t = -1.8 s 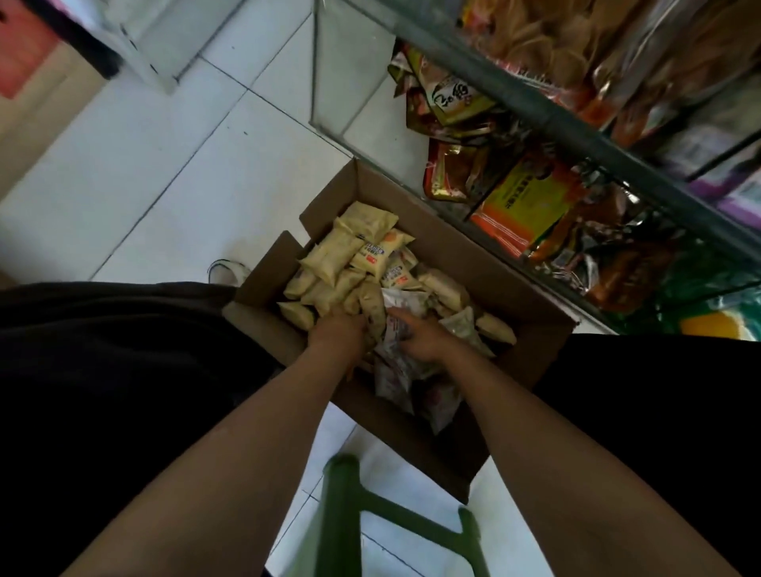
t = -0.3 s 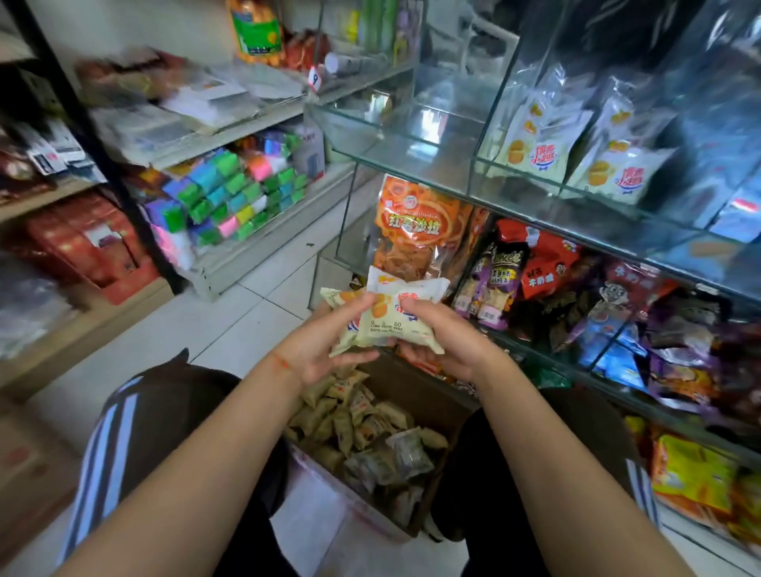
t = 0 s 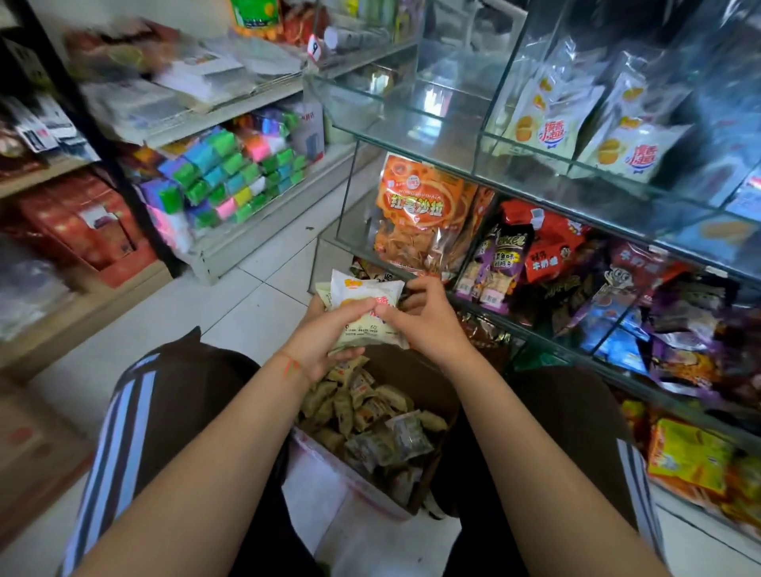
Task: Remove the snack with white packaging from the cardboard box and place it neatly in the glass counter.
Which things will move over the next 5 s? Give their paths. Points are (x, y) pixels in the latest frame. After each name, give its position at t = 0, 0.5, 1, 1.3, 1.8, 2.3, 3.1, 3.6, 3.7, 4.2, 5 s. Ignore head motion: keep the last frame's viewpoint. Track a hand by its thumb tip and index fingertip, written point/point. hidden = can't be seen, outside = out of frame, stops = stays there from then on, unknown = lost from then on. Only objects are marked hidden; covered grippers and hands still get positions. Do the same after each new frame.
white snack packet: (366, 307) (368, 317) (498, 156) (614, 52) (528, 122) (529, 132) (532, 136) stops
white snack packet: (333, 312) (348, 347) (423, 256) (528, 179) (509, 192) (512, 193) (602, 77) (643, 141) (633, 148) (631, 151) hidden
left hand: (379, 301)/(361, 292) (358, 288)/(371, 310) (438, 252)/(427, 196) (521, 205)/(546, 101) (506, 219)/(528, 129) (509, 220)/(529, 128) (586, 66)/(605, 82) (575, 153)/(570, 159) (578, 153)/(575, 159) (570, 151)/(570, 157) (378, 381)/(372, 379)
right hand: (377, 306)/(399, 289) (370, 337)/(379, 312) (497, 185)/(530, 155) (623, 80)/(665, 40) (562, 137)/(539, 135) (558, 126)/(541, 135) (574, 56)/(573, 74) (665, 127)/(658, 104) (656, 134)/(645, 118) (634, 110)/(653, 86) (388, 382)/(392, 393)

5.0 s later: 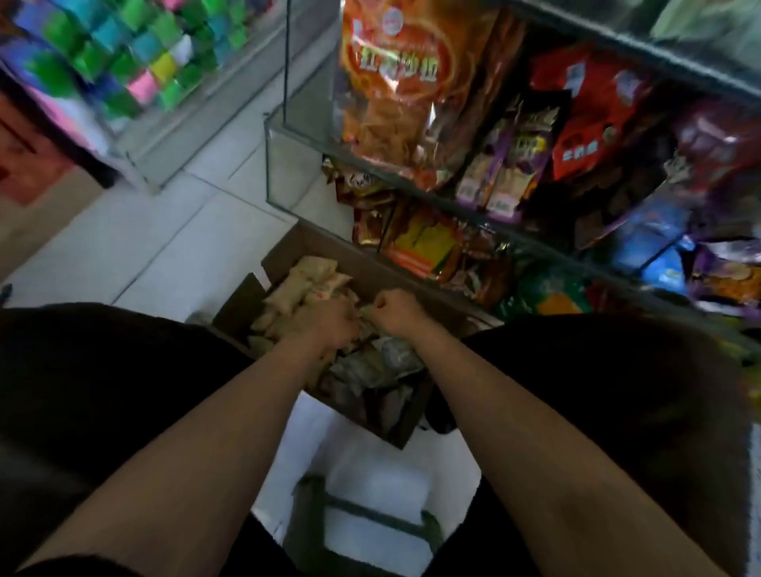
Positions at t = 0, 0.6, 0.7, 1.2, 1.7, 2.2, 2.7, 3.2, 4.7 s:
white snack packet: (398, 356) (389, 345) (389, 348) (346, 331) (327, 327) (303, 295) (268, 168) (338, 222) outside
white snack packet: hidden (362, 359) (362, 359) (359, 360) (356, 360) (359, 293) (373, 131) (370, 102) outside
left hand: (359, 313)/(353, 308) (345, 341)/(344, 355) (344, 343)/(341, 357) (350, 324)/(346, 333) (332, 322)/(317, 322) (309, 284)/(298, 287) (281, 148)/(289, 135) (357, 96)/(374, 101) outside
right hand: (372, 311)/(376, 325) (387, 345)/(412, 344) (387, 346)/(413, 345) (361, 333)/(350, 334) (358, 352)/(357, 358) (373, 278)/(355, 296) (385, 135)/(349, 168) (380, 77)/(386, 132) outside

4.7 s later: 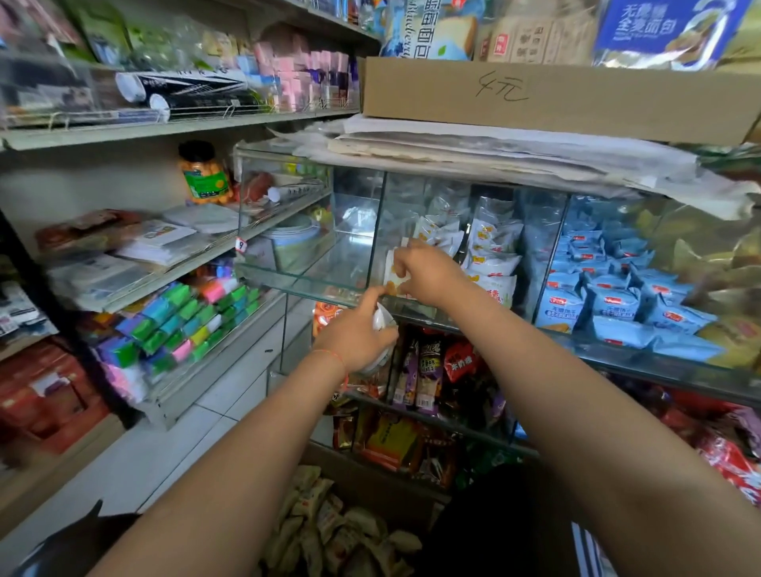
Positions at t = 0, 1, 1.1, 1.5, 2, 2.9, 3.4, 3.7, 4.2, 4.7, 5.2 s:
white snack packet: (382, 333) (389, 275) (413, 260) (482, 240) (474, 292) (484, 307) stops
white snack packet: (401, 272) (417, 283) stops
white snack packet: outside outside outside outside outside outside outside outside outside (283, 523) (289, 522)
left hand: (394, 324)/(387, 288) (376, 249)/(388, 254) (386, 235)/(418, 242) (430, 277)/(442, 270) (432, 288)/(429, 292) (354, 359)/(347, 376) (327, 514)/(317, 531) (325, 551)/(320, 566) (317, 544)/(320, 551) (294, 527)/(265, 523) (296, 529)/(284, 516)
right hand: (407, 285)/(402, 271) (402, 242)/(404, 243) (396, 259)/(408, 238) (475, 252)/(481, 235) (488, 290)/(481, 273) (376, 345)/(375, 354) (357, 528)/(367, 521) outside (355, 551)/(358, 553) outside outside

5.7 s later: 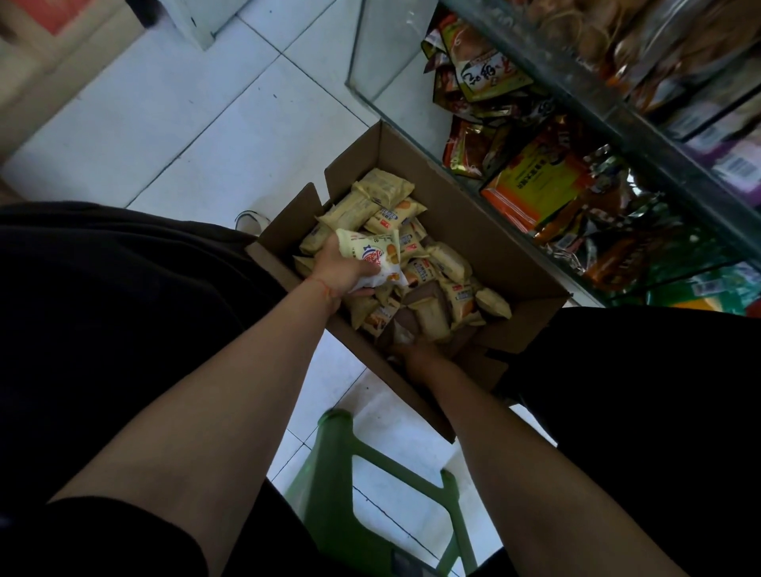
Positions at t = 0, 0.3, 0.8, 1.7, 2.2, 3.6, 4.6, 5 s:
white snack packet: (372, 258) (372, 256) (357, 145) hidden hidden hidden hidden hidden
white snack packet: (402, 337) (398, 343) (488, 157) hidden hidden hidden hidden hidden
left hand: (381, 269)/(362, 241) (378, 267)/(361, 240) (375, 137)/(362, 139) unknown
right hand: (386, 359)/(400, 347) (399, 343)/(394, 346) (496, 144)/(475, 142) unknown

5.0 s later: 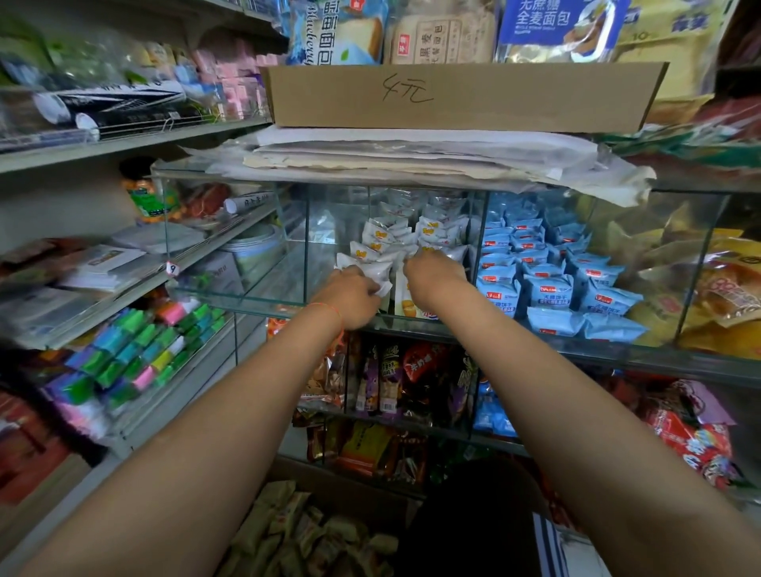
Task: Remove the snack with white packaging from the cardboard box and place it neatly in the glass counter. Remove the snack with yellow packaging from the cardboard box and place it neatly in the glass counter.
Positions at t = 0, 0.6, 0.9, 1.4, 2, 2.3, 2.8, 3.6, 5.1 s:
white snack packet: (411, 293) (433, 303) stops
yellow snack packet: hidden hidden hidden hidden hidden (277, 555) (276, 558) (253, 429) (177, 253)
yellow snack packet: hidden hidden hidden (244, 522) (252, 518) (251, 519) (257, 525) (222, 440) (142, 251)
left hand: (379, 290)/(379, 286) (271, 361)/(272, 373) (224, 500)/(228, 507) (244, 547)/(241, 551) (249, 521)/(244, 538) (251, 526)/(251, 534) (261, 520)/(256, 533) (232, 421)/(244, 422) (138, 225)/(167, 235)
right hand: (427, 289)/(414, 271) (269, 347)/(282, 345) (260, 481)/(267, 489) (269, 542)/(283, 529) (263, 538)/(281, 531) (274, 570)/(293, 554) outside/(293, 561) (251, 421)/(243, 429) (185, 250)/(147, 231)

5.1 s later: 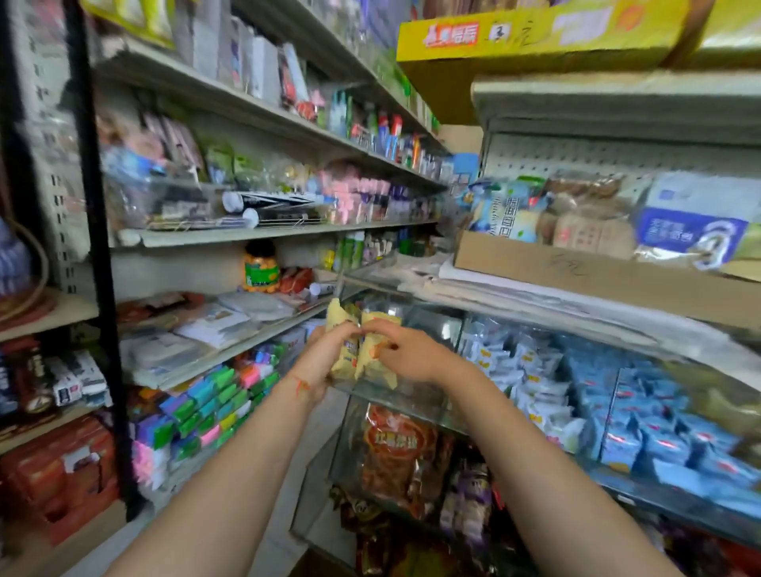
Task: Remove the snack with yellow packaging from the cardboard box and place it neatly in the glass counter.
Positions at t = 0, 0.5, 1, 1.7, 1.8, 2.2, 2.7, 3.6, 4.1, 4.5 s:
yellow snack packet: (377, 349) (402, 319) (395, 320) (389, 329) (388, 331) (385, 336) (393, 321) (390, 315) (390, 315) hidden
yellow snack packet: (341, 339) (385, 351) (385, 368) (383, 369) (384, 368) (383, 368) (385, 369) (373, 342) (384, 341) (386, 326)
left hand: (364, 324)/(352, 328) (380, 363)/(373, 348) (380, 377)/(373, 358) (379, 380)/(372, 363) (378, 379)/(372, 363) (377, 380)/(372, 363) (373, 380)/(371, 364) (366, 335)/(370, 338) (348, 348)/(323, 314) (334, 353)/(329, 330)
right hand: (384, 347)/(356, 326) (409, 312)/(410, 307) (385, 324)/(389, 323) (388, 342)/(383, 334) (391, 339)/(384, 332) (386, 335)/(388, 337) (390, 337)/(397, 336) (369, 338)/(369, 340) (367, 343)/(389, 349) (379, 332)/(396, 323)

